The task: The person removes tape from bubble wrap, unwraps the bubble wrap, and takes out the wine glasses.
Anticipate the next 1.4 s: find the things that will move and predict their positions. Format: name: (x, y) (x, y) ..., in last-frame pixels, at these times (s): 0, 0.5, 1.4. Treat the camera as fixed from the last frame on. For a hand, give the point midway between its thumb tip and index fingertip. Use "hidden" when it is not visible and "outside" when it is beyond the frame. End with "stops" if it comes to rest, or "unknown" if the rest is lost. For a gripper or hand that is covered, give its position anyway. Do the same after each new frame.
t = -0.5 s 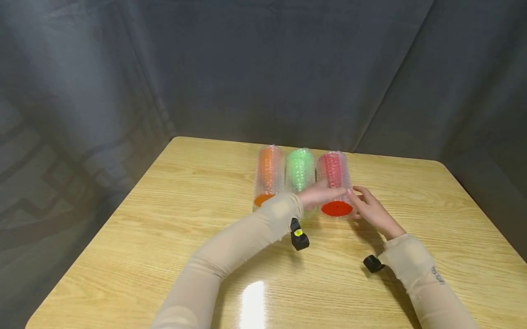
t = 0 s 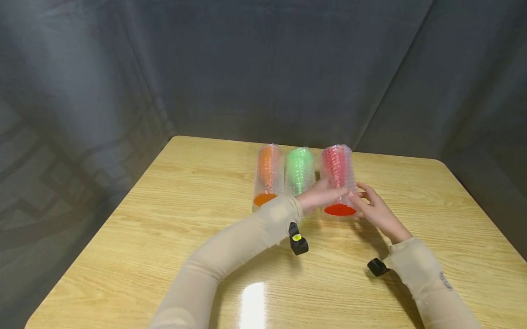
red plastic wine glass: (338, 179) (340, 171) (328, 188)
clear bubble wrap sheet: (339, 180) (341, 172) (328, 189)
left hand: (353, 184) (334, 178) (317, 186)
right hand: (358, 189) (360, 184) (348, 194)

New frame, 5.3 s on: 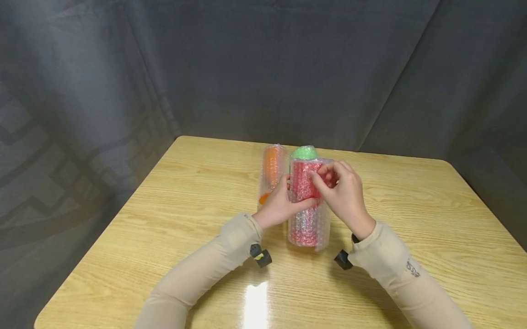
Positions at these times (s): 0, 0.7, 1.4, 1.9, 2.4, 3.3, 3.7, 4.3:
right hand: (320, 175) (321, 178) (322, 179) (323, 179) (323, 179) (327, 178) stops

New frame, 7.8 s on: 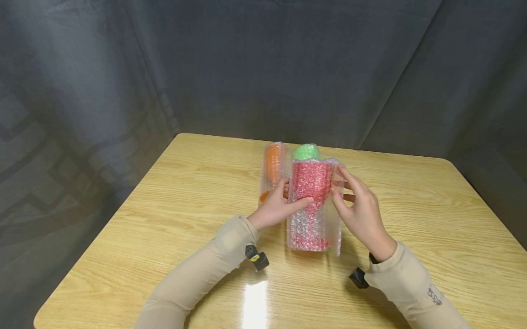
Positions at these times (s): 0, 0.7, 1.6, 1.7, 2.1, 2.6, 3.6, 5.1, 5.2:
right hand: (341, 179) (345, 179) (350, 176) (351, 176) (352, 175) (350, 179) stops

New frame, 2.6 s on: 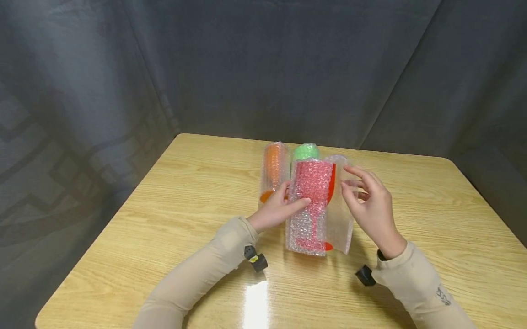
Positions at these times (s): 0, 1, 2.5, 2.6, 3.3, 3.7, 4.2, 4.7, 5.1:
right hand: (350, 178) (351, 181) (352, 179) (352, 179) (353, 182) (354, 182) (358, 182) stops

